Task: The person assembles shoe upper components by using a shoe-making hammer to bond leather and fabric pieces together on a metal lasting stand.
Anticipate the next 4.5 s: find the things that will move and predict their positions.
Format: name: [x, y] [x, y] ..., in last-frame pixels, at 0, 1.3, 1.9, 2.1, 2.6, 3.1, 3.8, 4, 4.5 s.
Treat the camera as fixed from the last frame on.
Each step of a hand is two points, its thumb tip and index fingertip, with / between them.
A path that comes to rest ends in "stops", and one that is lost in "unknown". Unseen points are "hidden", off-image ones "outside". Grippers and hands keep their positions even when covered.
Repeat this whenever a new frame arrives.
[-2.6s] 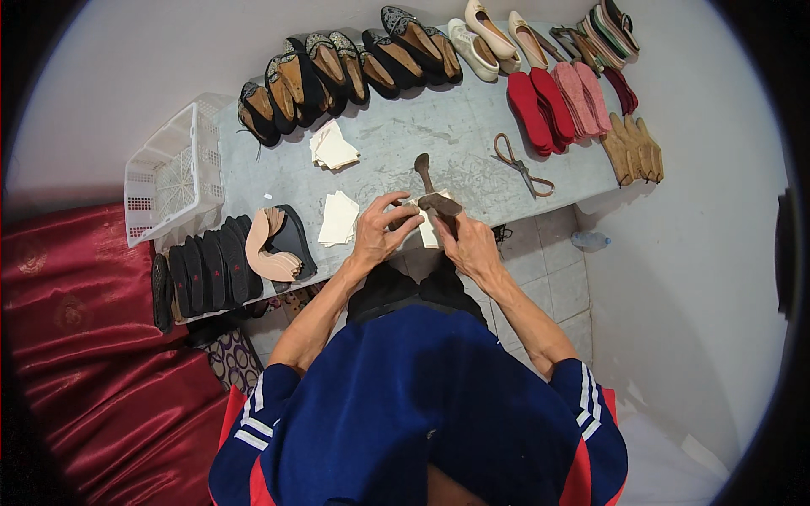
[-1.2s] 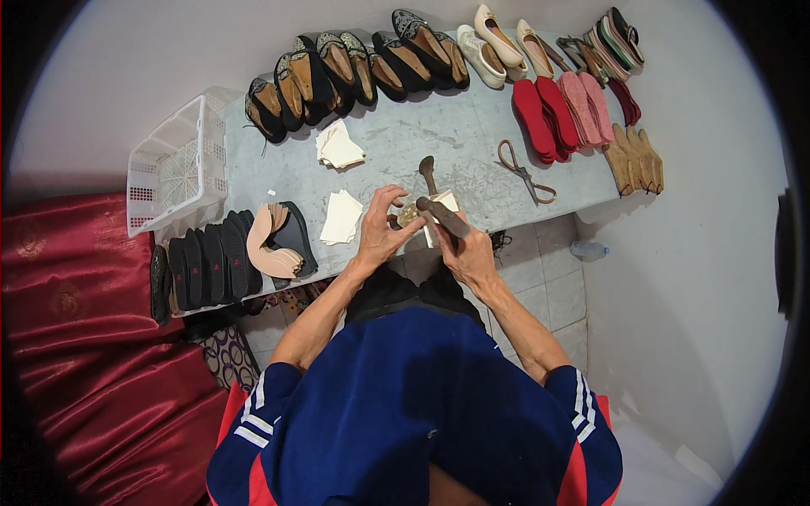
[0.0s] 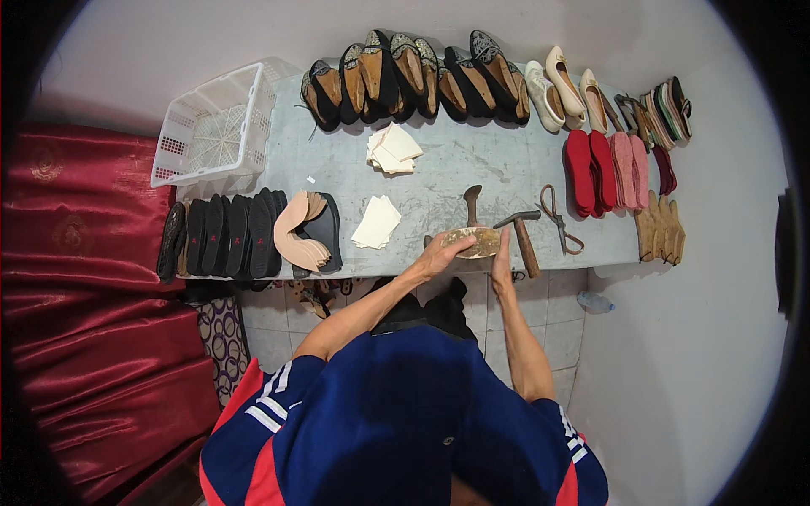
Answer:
wooden-handled shoe hammer: [523, 235] [523, 235] [523, 235] [523, 235] [523, 235] [523, 235] [521, 232] [523, 230] [468, 258]
metal lasting stand: [468, 239] [429, 237] stops
cream leather piece: [377, 221] [360, 206] [425, 267] [425, 275] [427, 277] [427, 278] [436, 278] stops
left hand: [471, 238]/[479, 239] [361, 211]/[348, 191] [424, 255]/[424, 227] [425, 249]/[424, 231] [424, 249]/[429, 235] [420, 251]/[427, 242] [427, 254]/[430, 243] stops
right hand: [504, 228]/[489, 222] [488, 227]/[492, 224] [436, 255]/[439, 236] [434, 254]/[438, 237] [436, 252]/[441, 240] [437, 255]/[444, 246] [511, 232]/[528, 223] [514, 231]/[525, 230] [458, 263]/[467, 251]

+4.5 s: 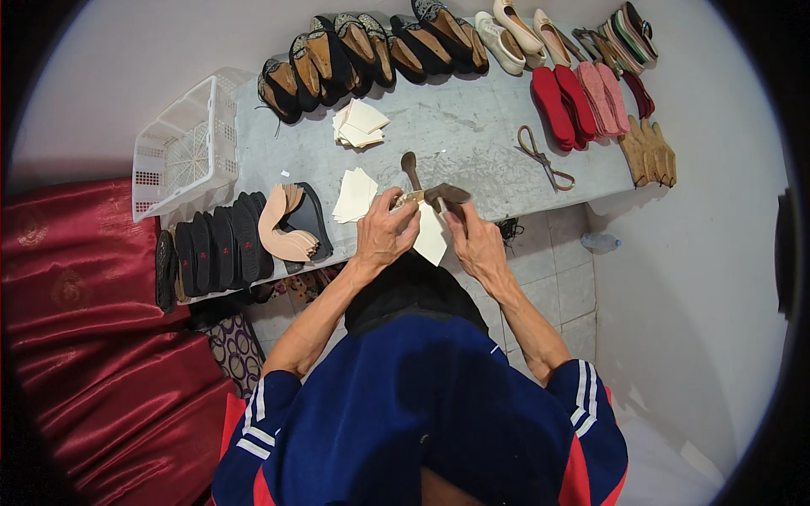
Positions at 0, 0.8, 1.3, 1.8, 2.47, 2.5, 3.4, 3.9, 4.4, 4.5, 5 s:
wooden-handled shoe hammer: [454, 207] [451, 204] [446, 208] [445, 209] [439, 213] [438, 214] [433, 215] [429, 221] [425, 223] [423, 224] [417, 228]
cream leather piece: [430, 235] [427, 229] [425, 228] [423, 227] [417, 225] [417, 226] [413, 225] [416, 221] [436, 210] stops
left hand: [417, 217]/[416, 206] [417, 215]/[410, 203] [416, 216]/[410, 205] [409, 219]/[403, 208] [406, 221]/[402, 210] [405, 221]/[401, 211] [401, 225]/[397, 215] [399, 226]/[396, 218] [400, 225]/[395, 216] [399, 225]/[395, 217] [401, 225]/[389, 207]
right hand: [446, 217]/[454, 203] [443, 213]/[451, 203] [443, 215]/[449, 202] [437, 218]/[446, 207] [431, 224]/[443, 216] [432, 224]/[443, 216] [428, 226]/[438, 215] [427, 226]/[437, 213] [422, 234]/[435, 223] stops

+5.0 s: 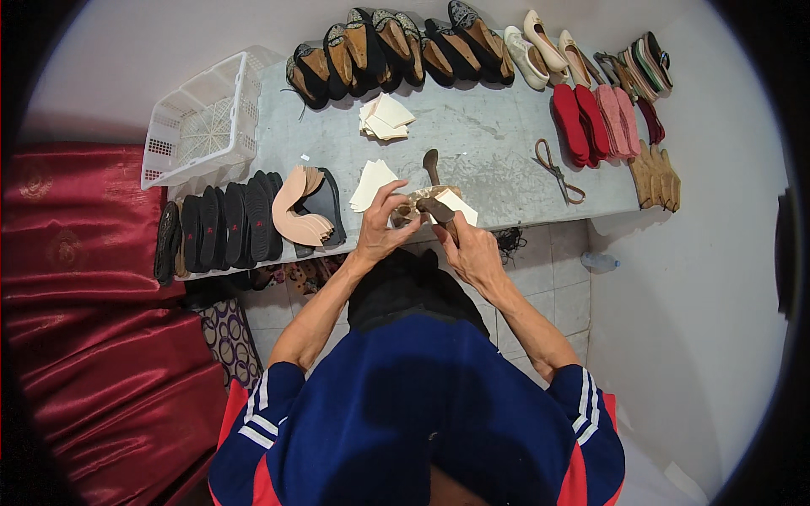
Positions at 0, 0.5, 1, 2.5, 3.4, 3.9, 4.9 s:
wooden-handled shoe hammer: [443, 219] [438, 222] [508, 181] [515, 197] [515, 197] [510, 192] [472, 202]
cream leather piece: [457, 207] [455, 209] [442, 200] [429, 235] [425, 236] [437, 230] [437, 230]
left hand: [421, 219]/[411, 199] [422, 219]/[400, 188] [418, 228]/[433, 213] [428, 212]/[429, 202] [427, 218]/[431, 207] [433, 211]/[434, 200] [428, 211]/[426, 199]
right hand: [438, 230]/[452, 223] [433, 235]/[446, 224] [499, 192]/[510, 185] [447, 210]/[442, 196] [455, 219]/[446, 203] [502, 199]/[512, 194] [465, 208]/[469, 212]

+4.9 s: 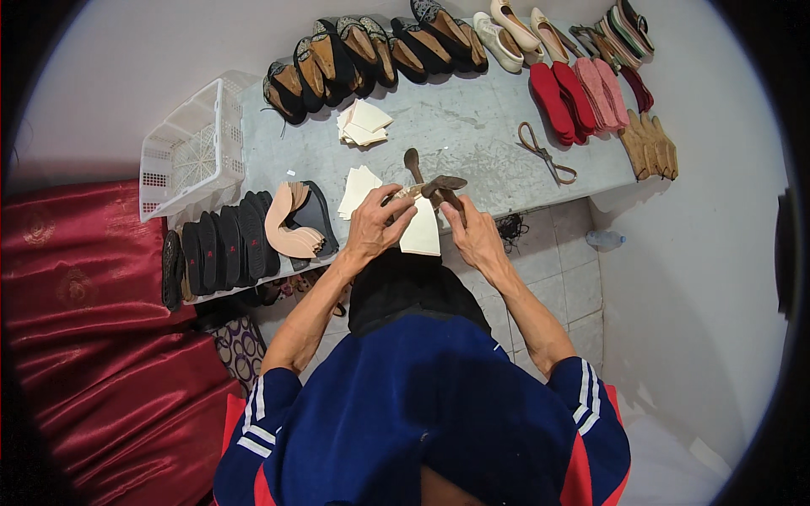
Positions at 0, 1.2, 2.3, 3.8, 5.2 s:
wooden-handled shoe hammer: [451, 197] [446, 193] [442, 199] [433, 201] [423, 212]
cream leather piece: [423, 229] [425, 222] [423, 224] [420, 225] [426, 200]
left hand: [411, 211]/[409, 199] [416, 208]/[411, 198] [412, 211]/[408, 203] [407, 217]/[402, 206] [406, 217]/[391, 199]
right hand: [446, 204]/[454, 207] [442, 202]/[450, 203] [437, 210]/[444, 206] [433, 212]/[438, 206] [425, 223]/[435, 215]

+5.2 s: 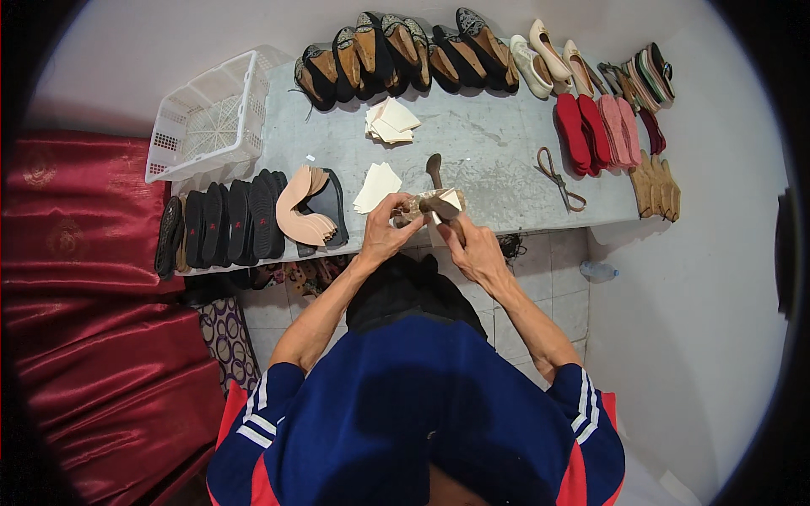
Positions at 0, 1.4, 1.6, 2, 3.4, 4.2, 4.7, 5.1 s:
wooden-handled shoe hammer: [445, 216] [506, 192] [505, 191] [514, 195] [514, 195] [514, 195] [497, 201] [481, 213]
cream leather piece: [443, 206] [398, 114] stops
cream leather piece: [377, 187] [378, 186] [366, 184] [418, 209] [440, 237] [440, 236] [448, 232] [449, 234]
left hand: [422, 219]/[410, 200] [376, 192]/[362, 176] [364, 180]/[352, 166] [405, 200]/[409, 171] [432, 214]/[436, 205] [431, 214]/[436, 204] [434, 219]/[438, 205] [436, 217]/[439, 205]
right hand: [444, 228]/[453, 222] [502, 204]/[510, 194] [502, 199]/[511, 186] [458, 190]/[454, 181] [452, 215]/[455, 208] [488, 194]/[495, 179] [493, 208]/[496, 212] [474, 223]/[479, 228]

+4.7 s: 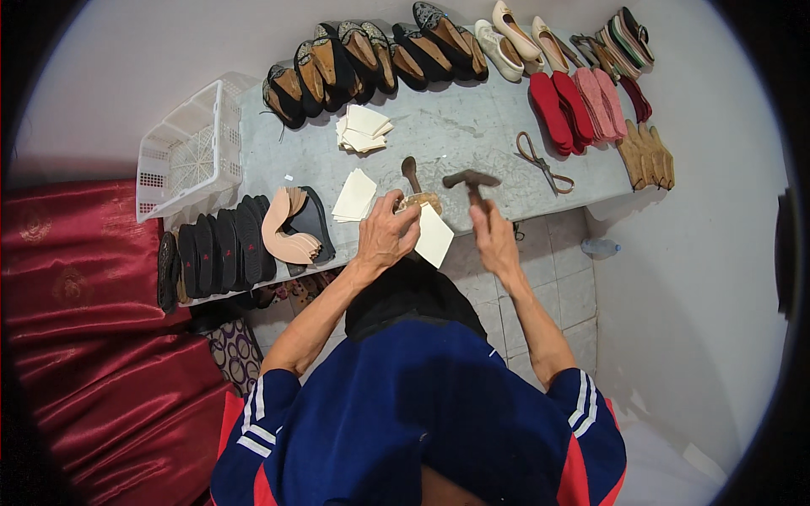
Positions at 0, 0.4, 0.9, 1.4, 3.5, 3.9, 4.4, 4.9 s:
wooden-handled shoe hammer: [476, 197] [460, 213] [454, 203] [458, 204] [437, 214] [436, 216] [430, 222] [424, 224]
cream leather piece: [432, 235] [433, 237] [434, 227] [432, 228] [419, 222] [419, 223] [441, 211] [440, 213]
left hand: [415, 223]/[417, 210] [417, 222]/[419, 209] [422, 215]/[418, 203] [419, 219]/[414, 209] [409, 227]/[402, 215] [410, 228]/[400, 217] [409, 228]/[400, 218] [407, 227]/[384, 208]
right hand: [473, 206]/[479, 208] [454, 224]/[462, 227] [451, 217]/[458, 212] [450, 217]/[459, 212] [436, 228]/[447, 225] [435, 230]/[445, 225] [430, 236]/[440, 226] [426, 242]/[435, 232]

